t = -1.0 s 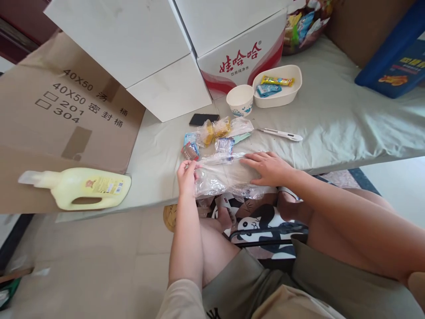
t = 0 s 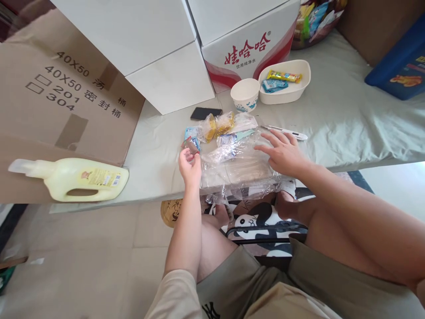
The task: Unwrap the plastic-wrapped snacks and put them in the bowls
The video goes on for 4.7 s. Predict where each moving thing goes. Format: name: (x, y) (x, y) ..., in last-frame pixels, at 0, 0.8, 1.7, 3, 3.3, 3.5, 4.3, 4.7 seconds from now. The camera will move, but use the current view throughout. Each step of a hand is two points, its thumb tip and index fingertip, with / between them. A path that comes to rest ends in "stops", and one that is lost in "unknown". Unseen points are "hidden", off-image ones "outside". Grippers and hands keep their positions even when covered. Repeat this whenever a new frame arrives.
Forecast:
clear plastic wrap sheet: (236, 167) (244, 168) (240, 163) (220, 181) (227, 183) (234, 187) (238, 163) (237, 151)
left hand: (198, 154)/(199, 154) (224, 171)/(227, 169) (195, 154)/(198, 157) (200, 162)/(194, 141) (221, 160)/(220, 139) (198, 142)/(214, 134) (230, 158)/(231, 151) (207, 137)/(221, 150)
right hand: (270, 155)/(253, 149) (265, 154)/(264, 153) (272, 136)/(275, 131) (263, 168)/(254, 160) (240, 182)/(230, 164) (239, 180)/(246, 178) (250, 154)/(245, 149) (255, 151)/(253, 154)

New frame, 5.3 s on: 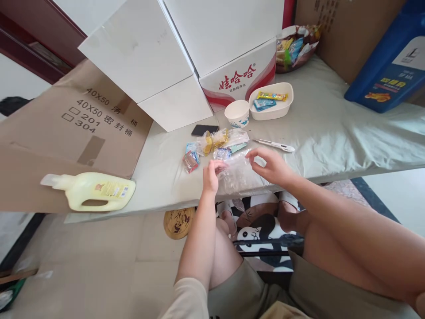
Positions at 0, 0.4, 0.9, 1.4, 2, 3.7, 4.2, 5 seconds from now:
clear plastic wrap sheet: (238, 172) (231, 165) (236, 170) (245, 163) (257, 137) (263, 84) hidden hidden
left hand: (212, 158)/(225, 169) (223, 159)/(214, 160) (229, 166)/(225, 166) (223, 162)/(216, 163) (251, 149)/(244, 145) (258, 94)/(258, 92) unknown
right hand: (251, 164)/(243, 162) (257, 156)/(252, 147) (244, 165)/(243, 162) (262, 147)/(259, 150) (267, 147)/(272, 147) (259, 143)/(257, 141) (247, 146)/(245, 145) (244, 167)/(237, 163)

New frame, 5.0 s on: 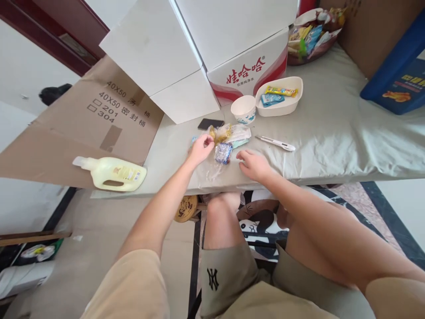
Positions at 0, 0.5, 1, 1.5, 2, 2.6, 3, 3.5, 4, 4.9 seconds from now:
blue and brown snack packets: (223, 153) (237, 156) (243, 159) (242, 165) (245, 160) (239, 155) (242, 160) stops
clear plastic wrap sheet: (221, 158) (237, 163) (243, 159) (241, 165) (244, 161) (239, 155) (242, 160) (243, 159) (243, 158) (235, 159)
white utility knife: (277, 144) (277, 144) (277, 144) (277, 144) (277, 144) (277, 144) (275, 141) (256, 152) (271, 172) (281, 147)
left hand: (214, 144)/(215, 142) (227, 171)/(235, 163) (238, 173)/(235, 163) (235, 168)/(235, 164) (237, 168)/(236, 162) (234, 156)/(227, 147) (242, 163)/(234, 156) (244, 164)/(231, 151) (243, 163)/(233, 151) (222, 156)/(220, 153)
right hand: (242, 163)/(236, 159) (245, 172)/(238, 165) (242, 167)/(245, 168) (243, 165)/(245, 159) (243, 167)/(248, 149) (241, 161)/(244, 152) (281, 146)/(281, 141) (262, 163)/(260, 162) (278, 178)/(278, 179) (255, 164)/(249, 157)

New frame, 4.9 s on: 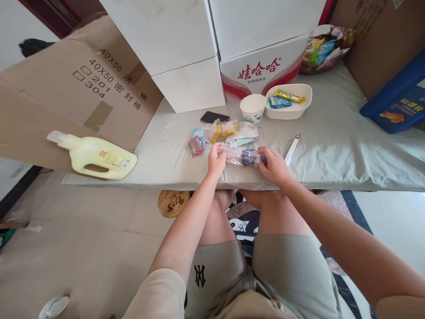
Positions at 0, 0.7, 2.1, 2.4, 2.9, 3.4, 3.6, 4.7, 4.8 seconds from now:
blue and brown snack packets: (250, 157) (245, 155) (250, 156) (258, 148) (287, 95) (290, 103) stops
clear plastic wrap sheet: (240, 156) (245, 152) (245, 170) (248, 166) (251, 163) (242, 166) (233, 165) (238, 166) (239, 166)
left hand: (228, 151)/(226, 147) (214, 152)/(214, 153) (227, 150)/(227, 154) (227, 156)/(229, 159) (228, 155)/(229, 159) (224, 149)/(224, 153) (206, 138)/(209, 136) (210, 152)/(208, 149) (211, 153)/(208, 149)
right hand: (262, 162)/(256, 155) (281, 152)/(275, 150) (251, 164)/(243, 152) (257, 153)/(253, 144) (294, 95)/(306, 83) (251, 174)/(243, 159) (251, 174)/(243, 159) (271, 161)/(267, 151) (273, 160)/(268, 148)

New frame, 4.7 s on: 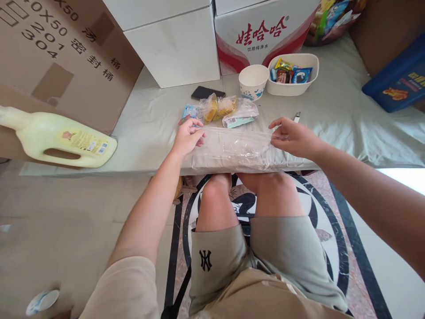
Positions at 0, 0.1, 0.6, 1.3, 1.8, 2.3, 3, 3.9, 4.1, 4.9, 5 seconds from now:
clear plastic wrap sheet: (236, 147) (237, 147) (234, 152) (228, 156) (240, 161) (246, 166) (245, 163) (242, 171) (240, 175) (252, 163) (254, 158)
left hand: (204, 133)/(202, 128) (205, 133)/(202, 129) (210, 141)/(208, 139) (217, 125)/(214, 127) (236, 145)/(234, 148) (235, 159)/(226, 149) (240, 146)/(233, 151) (228, 163)/(226, 163) (232, 169)/(226, 173) (249, 160)/(244, 151) (244, 156)/(242, 148)
right hand: (272, 140)/(268, 130) (274, 140)/(268, 127) (262, 155)/(257, 159) (233, 155)/(234, 149) (239, 144)/(246, 148) (253, 158)/(263, 139) (262, 146)/(261, 136) (256, 161)/(254, 162) (254, 163)/(253, 170) (257, 165)/(260, 158) (261, 155)/(266, 155)

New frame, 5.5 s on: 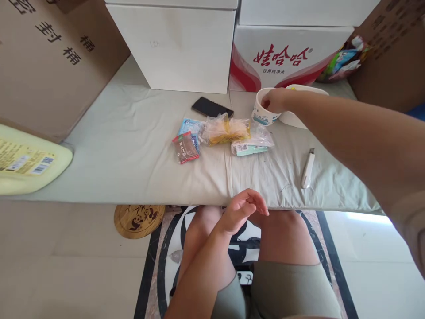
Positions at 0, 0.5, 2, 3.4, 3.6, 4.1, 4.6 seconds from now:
plastic-wrapped yellow snack: (238, 129) (237, 128) (254, 170) (263, 175) (265, 176) (266, 186) (251, 182)
left hand: (256, 205)/(261, 204) (255, 209)/(260, 205) (264, 175)/(244, 153) (266, 177)/(250, 161) (264, 180)/(257, 166) (257, 174)/(252, 174) unknown
right hand: (260, 102)/(269, 110) (236, 140)/(234, 121) (317, 181)/(306, 170) (271, 189)/(271, 164) (272, 188)/(271, 163) (279, 188)/(273, 175) (298, 178)/(294, 172)

